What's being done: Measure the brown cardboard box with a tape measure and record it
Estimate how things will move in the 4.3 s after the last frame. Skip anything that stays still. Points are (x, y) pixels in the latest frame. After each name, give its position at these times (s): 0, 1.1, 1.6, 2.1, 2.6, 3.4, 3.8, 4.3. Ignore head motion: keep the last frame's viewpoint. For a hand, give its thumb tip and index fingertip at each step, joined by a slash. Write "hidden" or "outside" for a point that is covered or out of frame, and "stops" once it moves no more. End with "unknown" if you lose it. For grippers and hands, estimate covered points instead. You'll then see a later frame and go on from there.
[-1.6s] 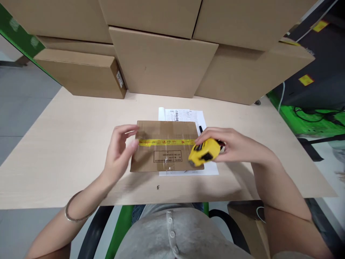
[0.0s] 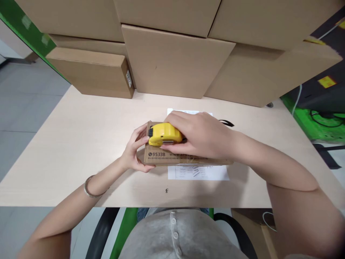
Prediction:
small brown cardboard box with yellow tape: hidden (188, 145) (187, 144) (187, 144) (190, 144) (186, 151) (178, 155) (180, 155)
yellow tape measure: (165, 135) (251, 134) (251, 136) (240, 141) (251, 136) (160, 130) (190, 148) (176, 153)
right hand: (161, 146)/(170, 135) (243, 145)/(244, 137) (240, 145)/(244, 139) (230, 150)/(237, 143) (243, 145)/(247, 132) (158, 142)/(164, 124) (183, 156)/(185, 131) (184, 143)/(184, 130)

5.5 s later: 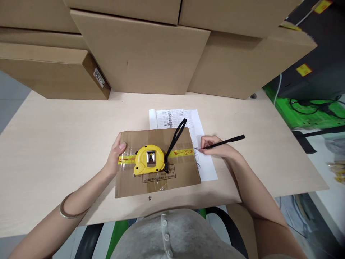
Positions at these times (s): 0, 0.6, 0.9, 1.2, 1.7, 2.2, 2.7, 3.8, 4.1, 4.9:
yellow tape measure: (150, 160) (150, 160) (150, 160) (150, 160) (150, 160) (150, 160) (150, 160) (132, 155) (188, 145) (163, 147)
black pen: (223, 142) (221, 143) (222, 144) (222, 144) (220, 144) (221, 140) (196, 139) (176, 142) stops
left hand: (128, 141)/(130, 139) (127, 141)/(130, 137) (127, 142)/(130, 138) (126, 141)/(131, 139) (126, 142)/(131, 138) (126, 141)/(131, 139) (125, 143)/(130, 131) (110, 153)/(132, 141) (122, 158)/(131, 144) (122, 155)/(132, 141)
right hand: (197, 151)/(205, 149) (198, 151)/(204, 150) (198, 152)/(205, 150) (198, 152)/(205, 150) (199, 152)/(206, 150) (196, 147)/(205, 148) (196, 135)/(206, 144) (126, 168)/(115, 150) (183, 158)/(180, 144) (158, 160)/(157, 146)

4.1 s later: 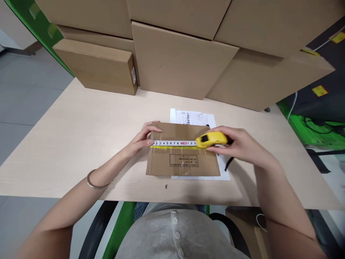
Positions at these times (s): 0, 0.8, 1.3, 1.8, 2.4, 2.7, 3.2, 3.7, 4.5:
small brown cardboard box with yellow tape: (182, 150) (183, 150) (184, 150) (182, 149) (183, 148) (183, 149) (183, 148) (183, 149) (191, 143)
yellow tape measure: (212, 140) (189, 138) (211, 163) (216, 171) (206, 116) (203, 113) (209, 164) (227, 141) (213, 126)
left hand: (152, 142)/(159, 132) (151, 141)/(159, 130) (160, 144)/(169, 130) (187, 179)/(192, 171) (195, 190)/(210, 174) (195, 190)/(209, 174) (196, 195)/(210, 181) (153, 133)/(163, 130) (159, 161)/(158, 123)
right hand: (207, 149)/(204, 138) (186, 147)/(185, 136) (213, 162)/(203, 159) (220, 172)/(212, 176) (208, 121)/(198, 116) (204, 118)/(195, 112) (218, 165)/(206, 163) (226, 137)/(228, 140) (208, 140)/(212, 118)

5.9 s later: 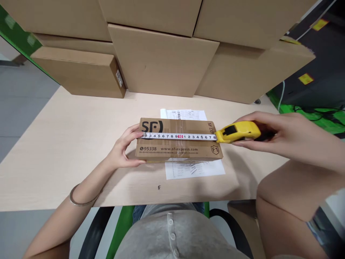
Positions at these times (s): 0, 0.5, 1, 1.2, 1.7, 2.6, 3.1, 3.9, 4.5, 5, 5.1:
small brown cardboard box with yellow tape: (179, 140) (177, 148) (174, 150) (172, 150) stops
yellow tape measure: (239, 132) (149, 129) (173, 155) (172, 152) stops
black pen: (202, 129) (202, 129) (202, 129) (202, 129) (211, 126) (232, 144) (231, 143) stops
left hand: (144, 164)/(143, 134) (145, 162)/(132, 120) (144, 130)/(145, 132) (142, 129)/(145, 132) (141, 128)/(143, 128) (142, 130)/(146, 129) stops
right hand: (234, 142)/(231, 131) (148, 138)/(141, 123) (167, 157)/(167, 146) (195, 125)/(198, 125) (203, 139)/(208, 143) (203, 147)/(213, 150) (204, 146)/(213, 149) stops

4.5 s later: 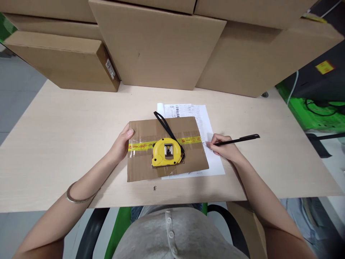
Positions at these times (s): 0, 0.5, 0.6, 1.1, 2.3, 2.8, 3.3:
yellow tape measure: (167, 153) (167, 153) (167, 153) (167, 153) (167, 153) (163, 164) (131, 145)
black pen: (235, 140) (235, 140) (235, 140) (235, 139) (201, 129) (196, 118) (196, 118)
left hand: (134, 129)/(140, 126) (134, 129)/(141, 126) (134, 129)/(141, 126) (133, 129)/(141, 126) (134, 130)/(138, 119) (117, 131)/(139, 129) (112, 127)/(140, 126)
right hand: (205, 144)/(216, 147) (205, 144)/(216, 148) (205, 144)/(216, 147) (205, 143)/(216, 146) (202, 127)/(208, 133) (158, 181)/(157, 151) (134, 150)/(115, 140)

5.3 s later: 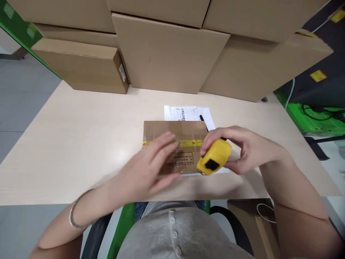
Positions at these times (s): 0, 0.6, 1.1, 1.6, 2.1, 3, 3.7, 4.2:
small brown cardboard box with yellow tape: (177, 147) (178, 147) (178, 146) (178, 146) (177, 147) (186, 145) (187, 138) (188, 138)
yellow tape measure: (215, 157) (202, 148) (191, 111) (204, 168) (220, 134) (160, 120) (248, 127) hidden
left hand: (179, 177)/(185, 142) (190, 185)/(204, 171) (190, 187)/(204, 171) (187, 187)/(206, 182) (148, 132)/(150, 115) (156, 165)/(139, 117) (156, 162)/(155, 133) (157, 162)/(156, 134)
right hand: (217, 162)/(203, 149) (208, 149)/(200, 153) (195, 111)/(186, 112) (214, 172)/(201, 172) (221, 129)/(221, 134) (164, 131)/(157, 115) (252, 136)/(251, 118) unknown

